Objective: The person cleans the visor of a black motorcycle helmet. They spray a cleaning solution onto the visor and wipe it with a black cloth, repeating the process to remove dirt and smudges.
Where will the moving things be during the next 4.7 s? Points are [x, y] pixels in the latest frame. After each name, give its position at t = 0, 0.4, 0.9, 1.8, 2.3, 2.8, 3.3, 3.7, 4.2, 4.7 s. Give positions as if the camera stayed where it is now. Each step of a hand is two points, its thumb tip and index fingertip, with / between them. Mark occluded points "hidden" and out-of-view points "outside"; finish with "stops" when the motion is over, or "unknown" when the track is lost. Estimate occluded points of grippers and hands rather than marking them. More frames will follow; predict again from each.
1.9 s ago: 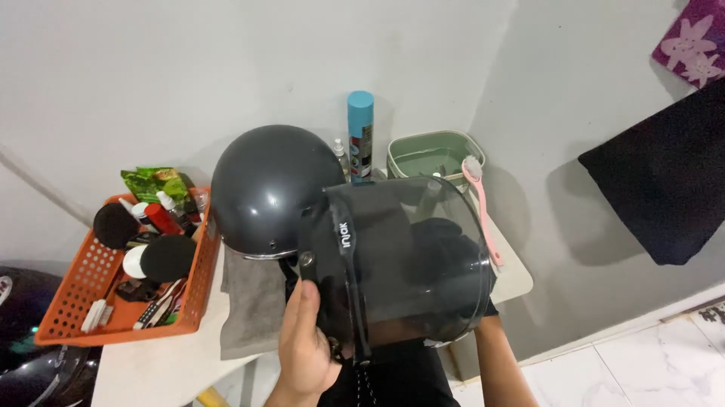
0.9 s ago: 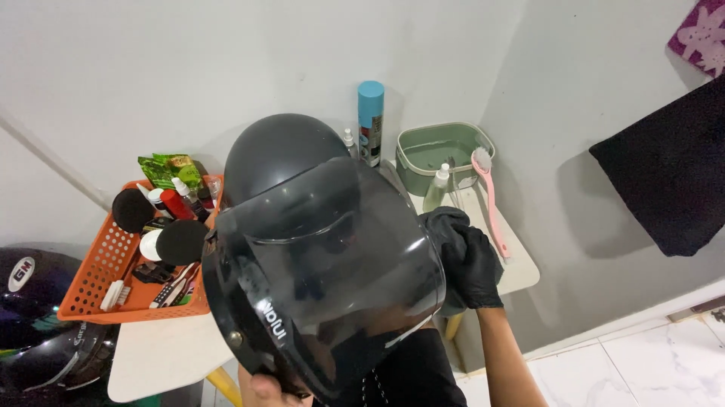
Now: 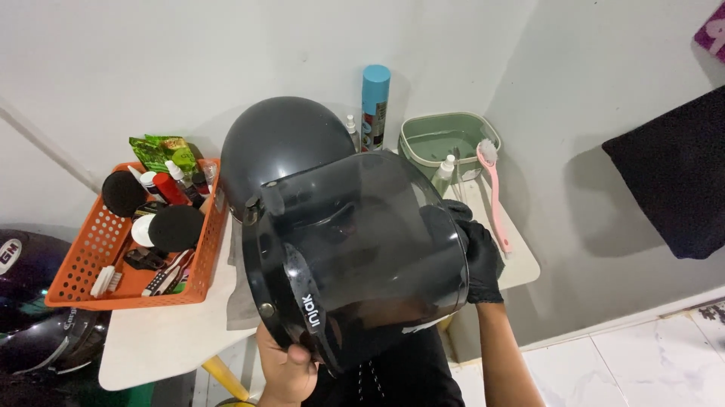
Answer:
tinted helmet visor: [356, 256] [357, 256] [356, 255] [355, 252] [368, 247] [372, 250] [377, 251] [378, 253] [381, 253] [363, 256]
dark gray wiping cloth: [450, 228] [449, 229] [449, 230] [451, 231] [446, 250] [445, 251] [448, 247] [448, 247] [491, 244] [417, 234]
left hand: [302, 346]/[318, 334] [305, 342]/[322, 337] [305, 338]/[319, 330] [311, 337]/[321, 322] [354, 338]/[350, 336] [360, 339]/[351, 336] [349, 340]/[346, 331] [345, 333]/[344, 321] [366, 330]/[358, 315] [366, 323]/[338, 326]
right hand: [456, 241]/[454, 223] [452, 241]/[454, 225] [452, 238]/[449, 225] [450, 241]/[451, 227] [450, 241]/[450, 226] [453, 243]/[451, 229] [457, 241]/[457, 230] [460, 241]/[463, 226] [525, 227]/[528, 217] [423, 233]/[407, 190]

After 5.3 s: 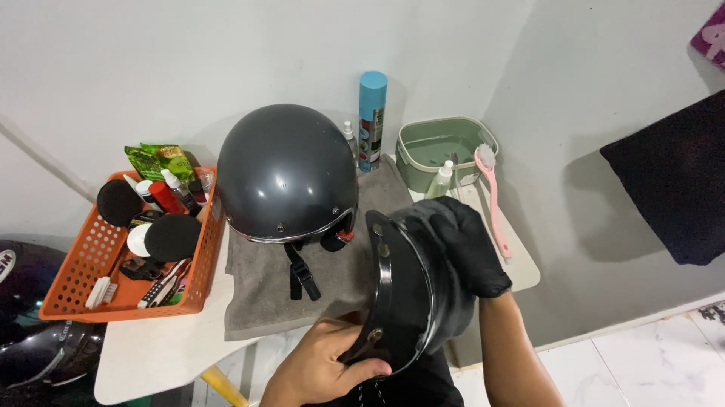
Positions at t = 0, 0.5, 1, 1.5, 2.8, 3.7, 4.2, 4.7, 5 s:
tinted helmet visor: [410, 288] [389, 263] [388, 256] [404, 253] [376, 274] [377, 293] [370, 281] [370, 274] [370, 274]
dark gray wiping cloth: [447, 271] [470, 276] [458, 282] [467, 285] [467, 265] stops
left hand: [391, 365]/[377, 351] [339, 341]/[343, 323] [375, 348]/[371, 341] [388, 331]/[386, 332] [338, 280]/[313, 275] [334, 278]/[324, 275] [310, 254]/[314, 269] [319, 248]/[317, 261] [318, 245]/[317, 257]
right hand: [434, 214]/[424, 207] [463, 222]/[448, 228] [480, 260]/[467, 241] [487, 264]/[486, 244] [399, 248]/[393, 232] [432, 197]/[453, 174] [432, 195]/[452, 184] [427, 194]/[447, 181] [429, 194]/[447, 181]

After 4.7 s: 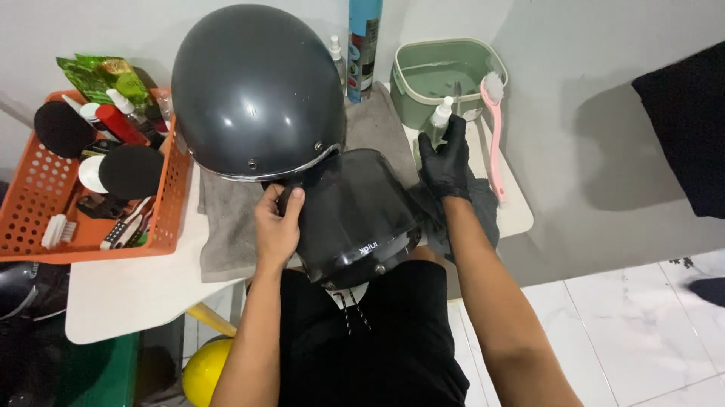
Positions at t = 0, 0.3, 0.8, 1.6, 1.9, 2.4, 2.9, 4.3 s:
small spray bottle of pale green liquid: [437, 124] [437, 124] [435, 124] [457, 130] [452, 161] [442, 185] stops
right hand: [421, 132]/[443, 117] [422, 133]/[443, 118] [421, 133]/[443, 118] [436, 137]/[462, 117] [451, 146]/[490, 92] [443, 155]/[455, 124] [440, 159]/[442, 130] [442, 158]/[445, 132]

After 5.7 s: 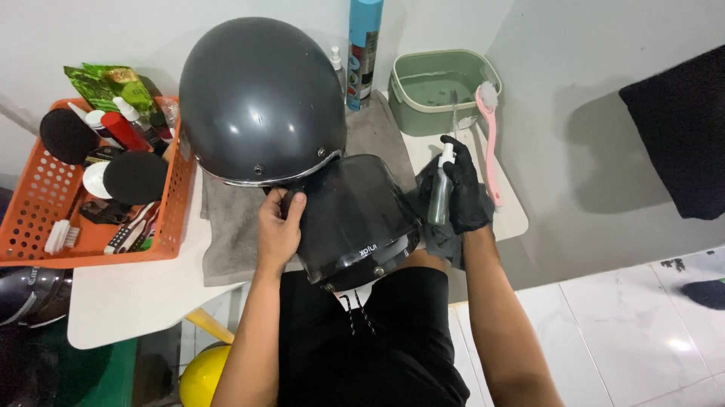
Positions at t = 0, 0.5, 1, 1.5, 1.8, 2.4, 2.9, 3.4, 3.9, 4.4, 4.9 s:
small spray bottle of pale green liquid: [442, 187] [441, 186] [441, 187] [441, 186] [441, 187] [442, 186] [441, 186] [443, 186] [436, 186] [409, 202] [422, 191]
right hand: [440, 161]/[441, 136] [441, 163]/[443, 137] [441, 162]/[444, 137] [441, 163]/[443, 139] [442, 161]/[445, 136] [441, 163]/[444, 136] [445, 164]/[447, 139] [444, 166]/[450, 138] [423, 176]/[437, 138] [400, 213]/[382, 174] [405, 194]/[392, 162]

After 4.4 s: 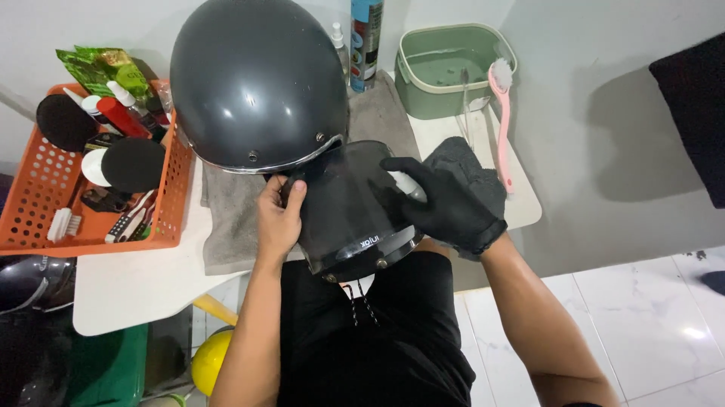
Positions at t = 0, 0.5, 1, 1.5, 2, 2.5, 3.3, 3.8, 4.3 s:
small spray bottle of pale green liquid: [413, 190] [428, 178] [439, 165] stops
right hand: [404, 201]/[385, 159] [409, 181]/[396, 146] [422, 161]/[424, 128] [421, 160]/[424, 129] [422, 161]/[426, 129] stops

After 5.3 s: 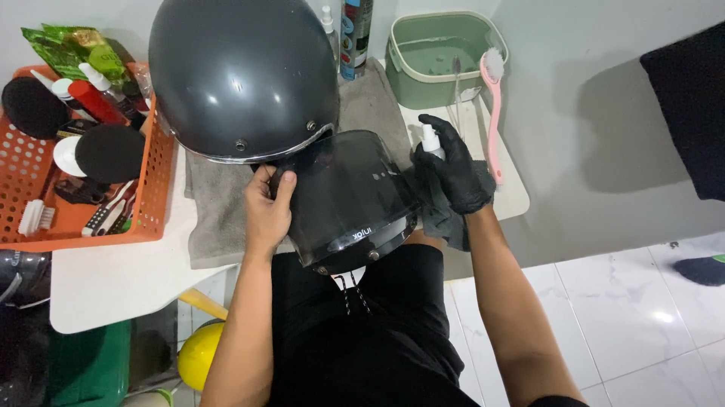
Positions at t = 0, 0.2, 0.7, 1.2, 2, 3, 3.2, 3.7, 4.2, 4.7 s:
small spray bottle of pale green liquid: [434, 151] [436, 152] [436, 150] [435, 151] [415, 175] [388, 105] stops
clear toothbrush with gray bristles: [458, 89] [458, 89] [458, 89] [458, 89] [458, 89] [458, 89] [457, 83] [428, 165] [414, 192] [419, 195]
right hand: [419, 148]/[425, 115] [420, 149]/[427, 116] [422, 149]/[428, 115] [421, 148]/[426, 116] [400, 180]/[389, 147] [441, 114]/[455, 84] [448, 117]/[458, 94] [442, 169]/[447, 154] [422, 197]/[427, 185] [429, 213]/[430, 200]

